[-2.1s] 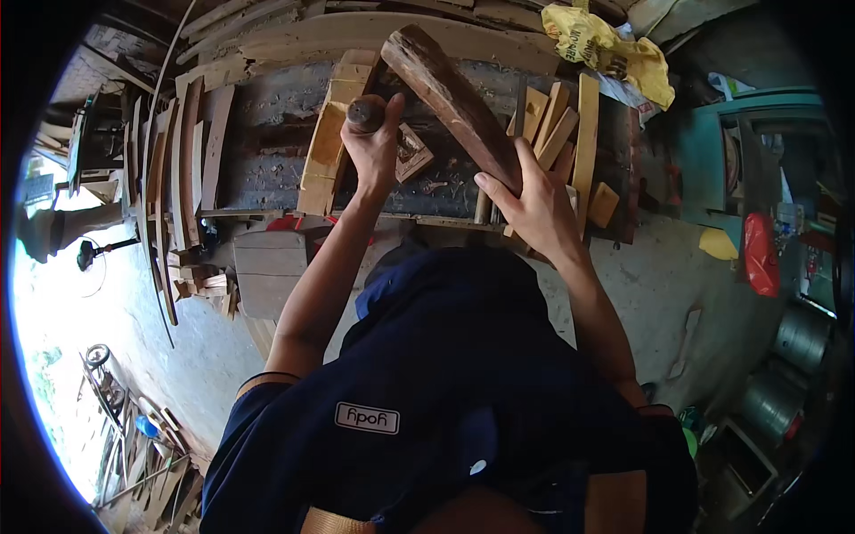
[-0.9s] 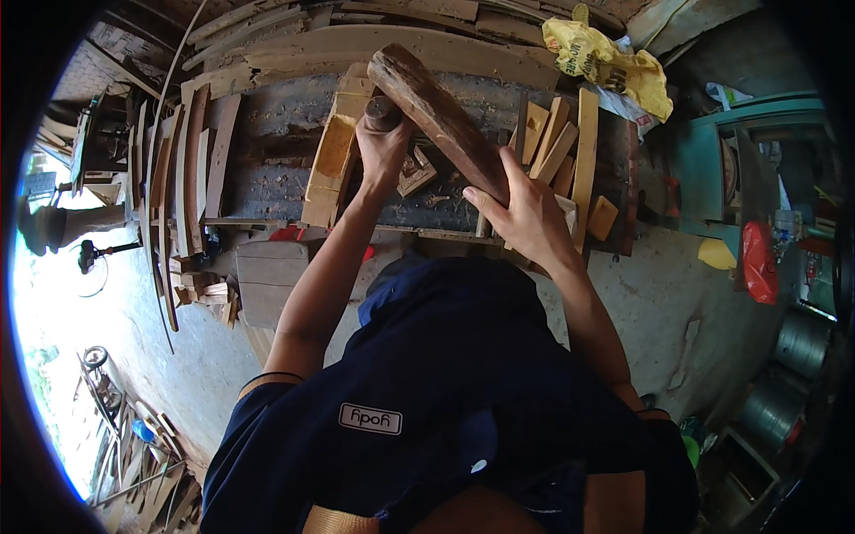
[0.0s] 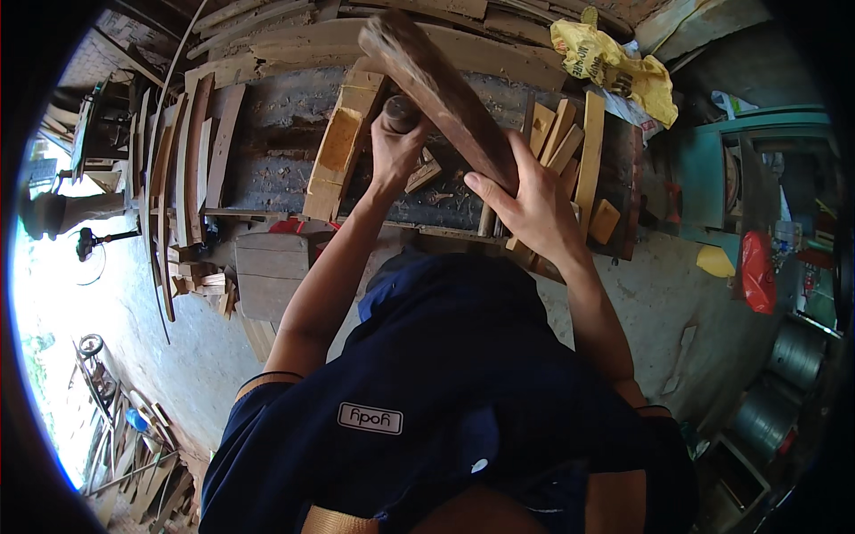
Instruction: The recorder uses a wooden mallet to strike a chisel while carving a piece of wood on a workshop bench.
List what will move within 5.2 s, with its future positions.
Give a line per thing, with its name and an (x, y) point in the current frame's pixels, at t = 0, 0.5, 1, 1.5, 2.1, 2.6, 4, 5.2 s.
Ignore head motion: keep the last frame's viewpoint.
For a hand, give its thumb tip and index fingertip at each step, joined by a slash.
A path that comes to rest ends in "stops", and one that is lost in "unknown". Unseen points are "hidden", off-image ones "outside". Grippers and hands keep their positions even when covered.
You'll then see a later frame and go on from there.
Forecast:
dark wooden club mallet: (445, 99) (438, 89) (451, 121) (471, 104) (443, 114) (468, 107) (460, 110) (469, 100)
wooden-handled chisel: (401, 116) (422, 131) (369, 118) (416, 128) (382, 116) (412, 139) (393, 139) (387, 132)
left hand: (429, 110)/(424, 111) (454, 136)/(453, 125) (409, 116)/(403, 108) (447, 137)/(446, 121) (421, 126)/(419, 114) (440, 154)/(441, 144) (430, 140)/(421, 136) (424, 122)/(415, 125)
right hand: (470, 174)/(495, 130) (450, 168)/(479, 111) (472, 189)/(494, 152) (466, 181)/(492, 128) (464, 192)/(486, 150) (456, 185)/(485, 124) (457, 192)/(485, 138) (469, 178)/(500, 123)

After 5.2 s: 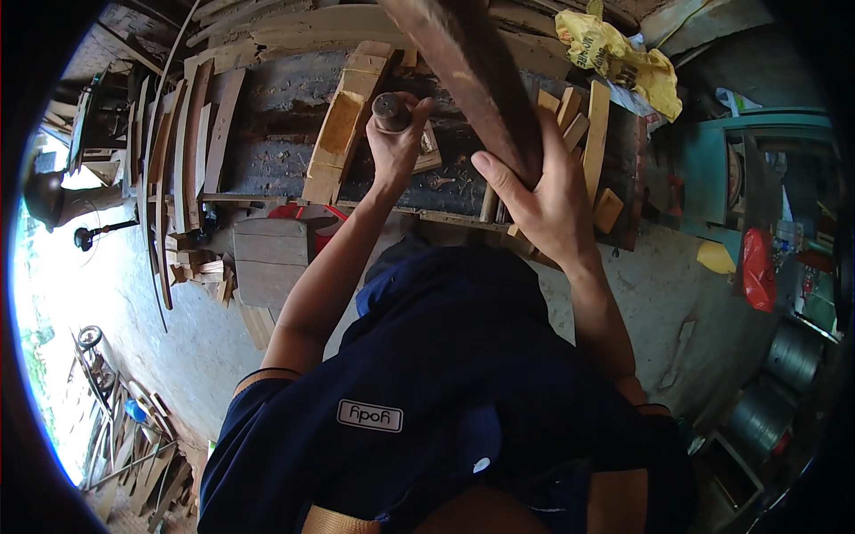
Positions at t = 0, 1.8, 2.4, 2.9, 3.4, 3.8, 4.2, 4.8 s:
dark wooden club mallet: (478, 77) (447, 106) (460, 98) (439, 85) (463, 105) (468, 87) (415, 115) (475, 100)
wooden-handled chisel: (391, 113) (393, 103) (414, 122) (413, 122) (367, 100) (407, 118) (407, 136) (388, 108)
left hand: (429, 104)/(420, 107) (433, 116)/(431, 109) (449, 128)/(441, 118) (444, 129)/(441, 112) (412, 98)/(401, 96) (442, 121)/(432, 115) (442, 136)/(438, 123) (428, 106)/(418, 104)
right hand: (477, 156)/(509, 102) (470, 184)/(500, 142) (477, 186)/(508, 137) (453, 171)/(485, 121) (476, 176)/(503, 144) (478, 179)/(507, 133) (456, 190)/(479, 142) (489, 174)/(515, 143)

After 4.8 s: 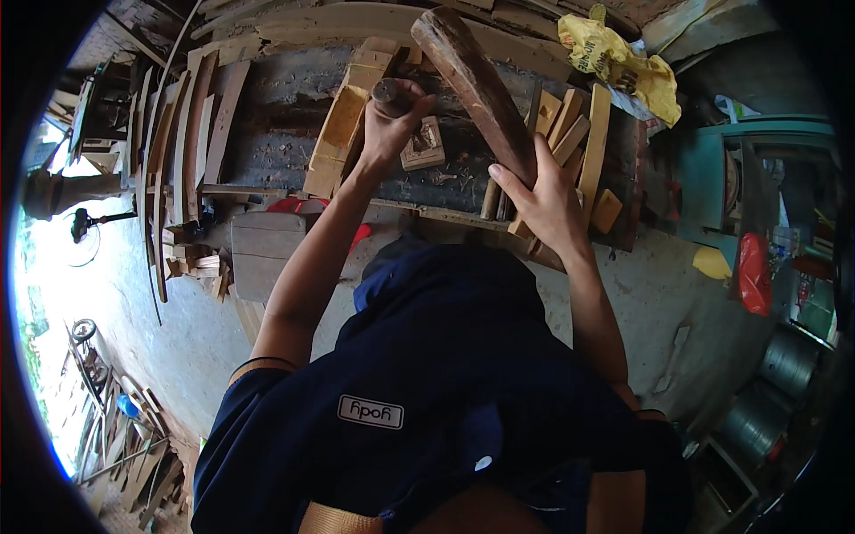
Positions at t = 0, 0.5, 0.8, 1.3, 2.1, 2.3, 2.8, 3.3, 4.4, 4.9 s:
dark wooden club mallet: (480, 93) (472, 78) (450, 72) (465, 94) (437, 72) (441, 86) (482, 86) (414, 98) (422, 95) (472, 99)
wooden-handled chisel: (393, 100) (423, 107) (424, 117) (375, 95) (418, 114) (414, 112) (397, 103) (397, 120) (400, 116) (405, 103)
left hand: (433, 99)/(422, 97) (455, 116)/(449, 107) (455, 126)/(454, 109) (417, 94)/(407, 93) (452, 123)/(451, 108) (445, 121)/(442, 106) (437, 111)/(428, 101) (433, 120)/(434, 107) (433, 121)/(434, 108) (442, 105)/(434, 98)
right hand: (492, 166)/(518, 137) (474, 159)/(503, 114) (467, 157)/(493, 113) (478, 164)/(503, 135) (461, 160)/(487, 115) (472, 154)/(497, 123) (496, 161)/(519, 137) (454, 165)/(480, 129) (456, 168)/(482, 128) (489, 170)/(516, 140)

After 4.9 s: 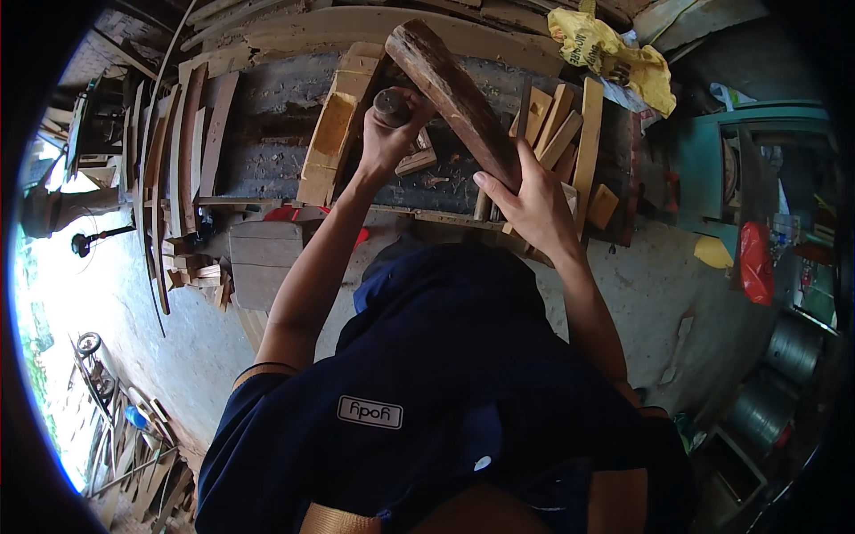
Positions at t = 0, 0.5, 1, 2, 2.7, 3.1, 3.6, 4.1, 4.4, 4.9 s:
dark wooden club mallet: (458, 103) (418, 90) (429, 94) (461, 72) (418, 85) (453, 93) (406, 90) (438, 104) (435, 100) (414, 99)
wooden-handled chisel: (393, 109) (417, 131) (408, 120) (397, 94) (420, 124) (386, 109) (404, 125) (353, 110) (377, 114) (408, 128)
left hand: (430, 110)/(422, 102) (454, 137)/(451, 125) (439, 129)/(437, 112) (434, 95)/(427, 92) (453, 130)/(454, 121) (422, 113)/(418, 108) (435, 136)/(433, 118) (390, 103)/(379, 102) (412, 114)/(404, 109) (440, 140)/(439, 120)
right hand: (478, 175)/(506, 142) (458, 165)/(484, 130) (457, 166)/(482, 133) (468, 143)/(494, 109) (459, 154)/(484, 119) (473, 167)/(498, 134) (444, 172)/(473, 134) (463, 177)/(487, 143) (460, 172)/(484, 136) (453, 169)/(478, 137)

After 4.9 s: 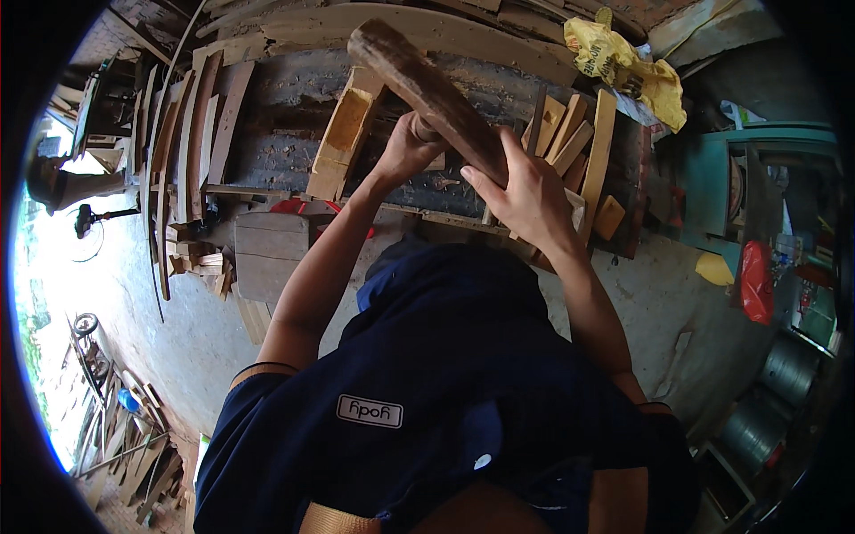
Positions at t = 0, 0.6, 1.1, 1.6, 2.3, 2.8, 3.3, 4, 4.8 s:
dark wooden club mallet: (433, 100) (471, 110) (491, 80) (462, 112) (529, 169) (563, 184) (546, 184) (559, 179) (616, 103)
wooden-handled chisel: (423, 128) (386, 99) (417, 113) (390, 123) (422, 144) (416, 140) (399, 173) (421, 94) (482, 124)
small square carved wood block: (434, 160) (434, 160) (434, 160) (434, 160) (421, 153) (425, 141) (444, 161) stops
left hand: (455, 142)/(454, 123) (426, 101)/(415, 97) (451, 118)/(444, 110) (424, 113)/(417, 110) (428, 163)/(419, 115) (420, 168)/(411, 115) (433, 150)/(429, 170) (445, 115)/(446, 97) (514, 136)/(510, 126)
right hand: (468, 172)/(493, 141) (486, 180)/(513, 151) (476, 153)/(509, 105) (479, 181)/(504, 153) (530, 218)/(550, 205) (559, 232)/(577, 224) (550, 232)/(573, 218) (551, 227)/(574, 216) (565, 196)/(589, 176)

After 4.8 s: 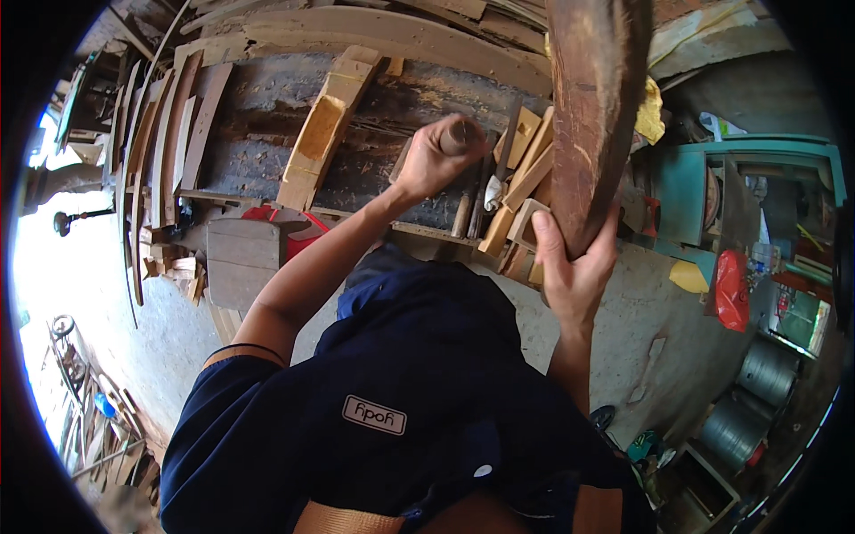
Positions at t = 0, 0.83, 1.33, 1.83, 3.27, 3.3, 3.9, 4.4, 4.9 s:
dark wooden club mallet: (592, 120) (494, 141) (578, 128) (496, 134) (519, 137) (524, 135) (465, 133) (513, 123) (447, 120)
wooden-handled chisel: (453, 138) (407, 120) (440, 141) (480, 174) (440, 124) (439, 124) (445, 157) (422, 119) (435, 149)
left hand: (485, 150)/(481, 140) (449, 124)/(445, 120) (470, 155)/(471, 138) (501, 181)/(500, 160) (471, 139)/(468, 134) (470, 139)/(467, 134) (466, 170)/(472, 159) (453, 135)/(452, 126) (463, 160)/(466, 145)
right hand: (534, 216)/(560, 195) (491, 222)/(517, 199) (521, 218)/(550, 195) (498, 218)/(524, 202) (510, 210)/(532, 194) (513, 210)/(536, 194) (480, 214)/(508, 188) (506, 201)/(531, 185) (470, 199)/(498, 168)

